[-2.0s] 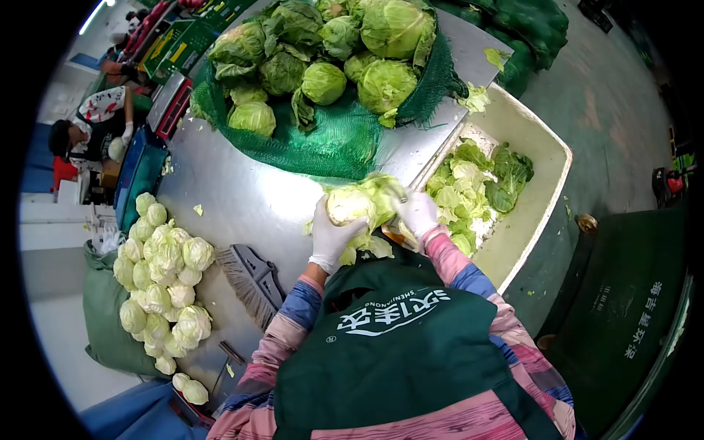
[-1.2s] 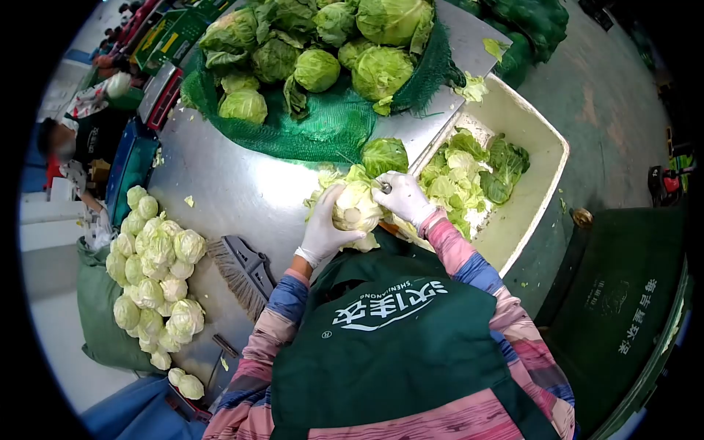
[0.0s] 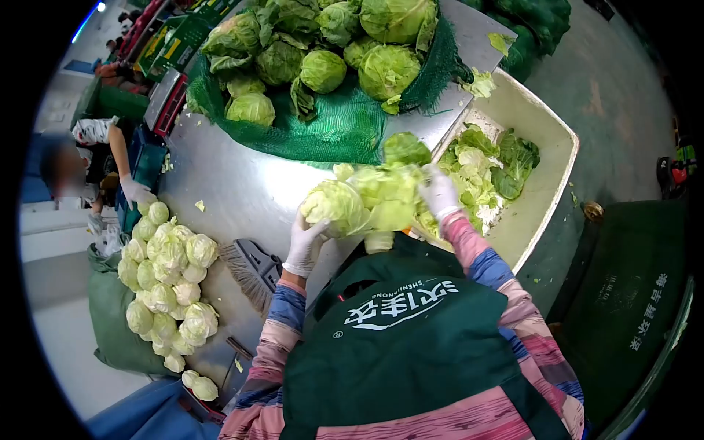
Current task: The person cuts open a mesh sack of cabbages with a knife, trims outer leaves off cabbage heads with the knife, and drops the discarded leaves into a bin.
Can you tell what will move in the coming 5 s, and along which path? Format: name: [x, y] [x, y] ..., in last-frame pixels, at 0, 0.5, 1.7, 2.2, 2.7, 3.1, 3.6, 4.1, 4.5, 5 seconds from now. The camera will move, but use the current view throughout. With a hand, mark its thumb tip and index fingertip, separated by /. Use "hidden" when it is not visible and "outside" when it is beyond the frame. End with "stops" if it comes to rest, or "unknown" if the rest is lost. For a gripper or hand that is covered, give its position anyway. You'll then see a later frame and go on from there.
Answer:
pale green cabbage head: [333, 208] [354, 184] [340, 196] [154, 180] stops
green cabbage head: [251, 110] [251, 110] [251, 110] [251, 110] [256, 124] [330, 166] [363, 192] stops
small knife: [371, 183] [368, 188] [456, 171] [409, 205] [407, 178] [405, 155] [410, 183] [401, 188] [392, 185] [389, 185]
left hand: [331, 222]/[319, 196] [326, 192]/[354, 175] [307, 203]/[339, 188] [231, 139]/[243, 130] [240, 103]/[241, 112] [304, 138]/[294, 131] [360, 192]/[340, 159] [360, 197]/[330, 172] [363, 194]/[331, 171] [364, 205]/[333, 172]
right hand: [420, 182]/[423, 171] [366, 222]/[390, 152] [455, 180]/[464, 167] [408, 217]/[411, 204] [473, 198]/[479, 199] [413, 159]/[420, 152] [404, 190]/[417, 177] [407, 203]/[413, 193] [400, 205]/[405, 203] [393, 211]/[396, 211]

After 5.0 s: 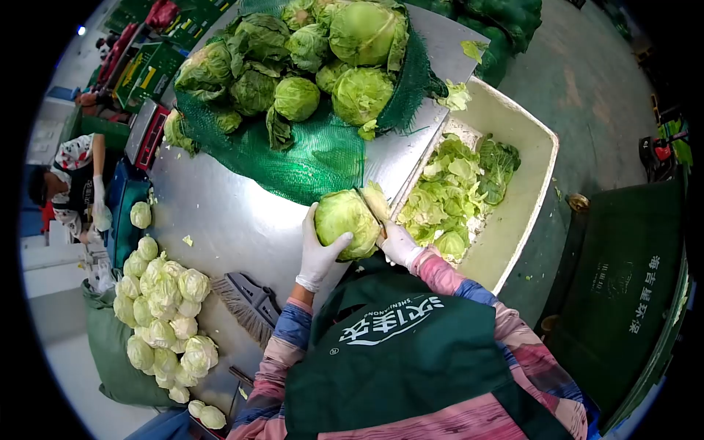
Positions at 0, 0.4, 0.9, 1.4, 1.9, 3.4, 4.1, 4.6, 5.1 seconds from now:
green cabbage head: [347, 223] [363, 199] [366, 199] [369, 202] [364, 199] [350, 207] [361, 209] [368, 217] [371, 212]
small knife: [371, 210] [395, 203] [381, 182] [371, 180] [418, 181] [430, 182] [393, 188] [393, 178] [396, 192]
left hand: [348, 235]/[315, 204] [364, 204]/[339, 189] [371, 202]/[349, 178] [371, 210]/[357, 181] [365, 207]/[340, 190] [337, 221]/[333, 207] [344, 228]/[333, 207] [374, 224]/[334, 194] [380, 225]/[346, 190]
right hand: [377, 236]/[380, 235] [402, 216]/[398, 180] [394, 198]/[399, 168] [384, 188]/[379, 170] [416, 192]/[424, 168] [413, 203]/[425, 190] [391, 194]/[399, 196] [408, 190]/[413, 168] [388, 204]/[397, 186]

